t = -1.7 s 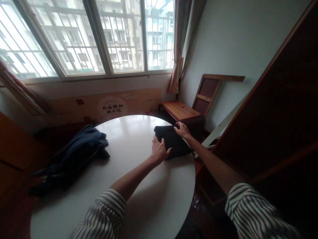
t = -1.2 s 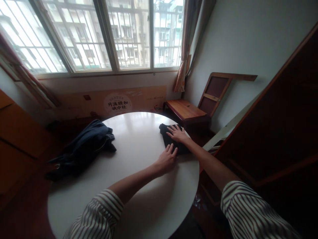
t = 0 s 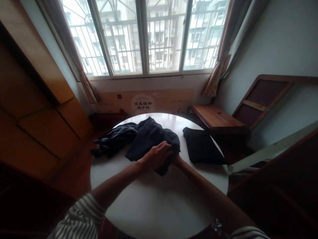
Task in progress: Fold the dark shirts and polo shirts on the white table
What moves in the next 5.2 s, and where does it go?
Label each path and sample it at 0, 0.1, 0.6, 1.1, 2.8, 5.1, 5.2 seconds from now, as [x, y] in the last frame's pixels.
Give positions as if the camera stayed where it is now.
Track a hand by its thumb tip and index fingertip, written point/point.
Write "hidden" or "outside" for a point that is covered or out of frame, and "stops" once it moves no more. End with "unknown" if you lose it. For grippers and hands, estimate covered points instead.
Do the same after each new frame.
navy short-sleeved button-up shirt: [152, 141] [165, 148] [152, 159] [156, 172] [162, 149] [156, 158] [157, 158]
left hand: [169, 150]/[170, 148] [179, 165]/[181, 154] [140, 143]/[140, 146] [131, 138]/[130, 137] [136, 121]/[134, 123] unknown

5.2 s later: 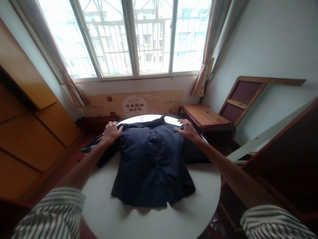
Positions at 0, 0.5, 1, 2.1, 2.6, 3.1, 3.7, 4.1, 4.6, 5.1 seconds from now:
navy short-sleeved button-up shirt: [152, 163] [153, 162] [157, 176] [159, 172] [159, 173] [157, 171] [156, 173] [157, 175] [156, 167] [155, 166]
left hand: [127, 126]/[124, 125] [125, 195]/[137, 191] [136, 203]/[137, 209] [154, 134]/[151, 130] [154, 133]/[151, 130] [134, 138]/[129, 130] [123, 128]/[124, 122] [147, 134]/[145, 128] [145, 131]/[139, 125] [141, 128]/[137, 124]
right hand: [175, 129]/[177, 124] [193, 188]/[180, 183] [192, 187]/[188, 190] [178, 126]/[179, 123] [187, 132]/[189, 129] [141, 188]/[135, 174] outside/[127, 212] [154, 148]/[152, 148] [152, 129]/[154, 126] unknown

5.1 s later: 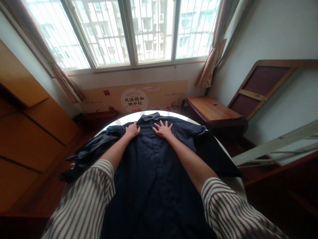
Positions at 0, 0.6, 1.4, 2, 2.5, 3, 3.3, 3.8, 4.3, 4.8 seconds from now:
navy short-sleeved button-up shirt: [157, 173] [156, 179] [157, 194] [157, 196] [155, 186] [155, 188] [155, 189] [157, 194] stops
left hand: [140, 128]/[135, 122] [140, 127]/[139, 123] outside outside outside outside outside outside outside outside

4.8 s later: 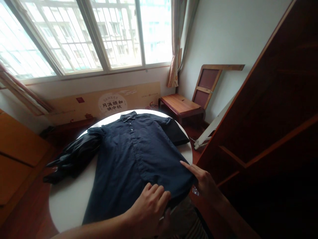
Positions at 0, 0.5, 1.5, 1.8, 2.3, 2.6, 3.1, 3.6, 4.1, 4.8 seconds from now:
navy short-sleeved button-up shirt: [137, 163] [137, 163] [137, 157] [137, 157] [136, 156] [137, 160] [138, 162] [140, 159] [138, 165] [137, 167]
left hand: [164, 210]/[169, 200] [169, 226]/[171, 215] [157, 156]/[156, 144] [158, 155]/[156, 144] [156, 154]/[156, 145] [104, 124]/[99, 126] [119, 128]/[119, 123] [123, 130]/[119, 127] [111, 177]/[111, 171] [87, 219]/[81, 228]
right hand: [190, 175]/[181, 161] [195, 177]/[181, 165] [159, 111]/[161, 109] [147, 110]/[150, 107] [142, 120]/[146, 116] [128, 143]/[128, 135] [127, 154]/[126, 147] [127, 155]/[126, 147] [164, 157]/[162, 152] [189, 171]/[193, 173]

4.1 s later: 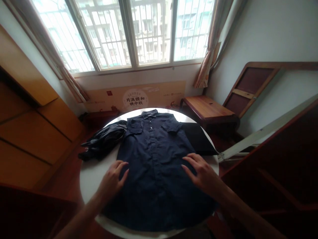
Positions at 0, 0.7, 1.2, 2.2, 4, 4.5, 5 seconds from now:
left hand: [128, 170]/[128, 164] [105, 202]/[99, 207] [100, 210]/[103, 201] [95, 214]/[100, 209] [97, 192]/[98, 197] unknown
right hand: [184, 166]/[181, 159] [213, 190]/[217, 194] [219, 197]/[213, 195] [227, 201]/[220, 198] [223, 188]/[220, 184] [227, 192]/[225, 189] [227, 191]/[225, 186]

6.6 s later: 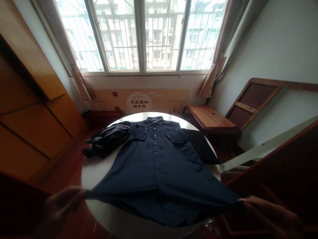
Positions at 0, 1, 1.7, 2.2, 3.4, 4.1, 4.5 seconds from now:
navy short-sleeved button-up shirt: [157, 167] [156, 172] [154, 174] [158, 173] [182, 185] [180, 180] [167, 166]
right hand: [250, 206]/[245, 202] [239, 229]/[235, 228] [161, 170]/[163, 175] [123, 199]/[114, 182] [228, 228]/[220, 218] [220, 215]/[215, 207] [197, 182]/[197, 174]

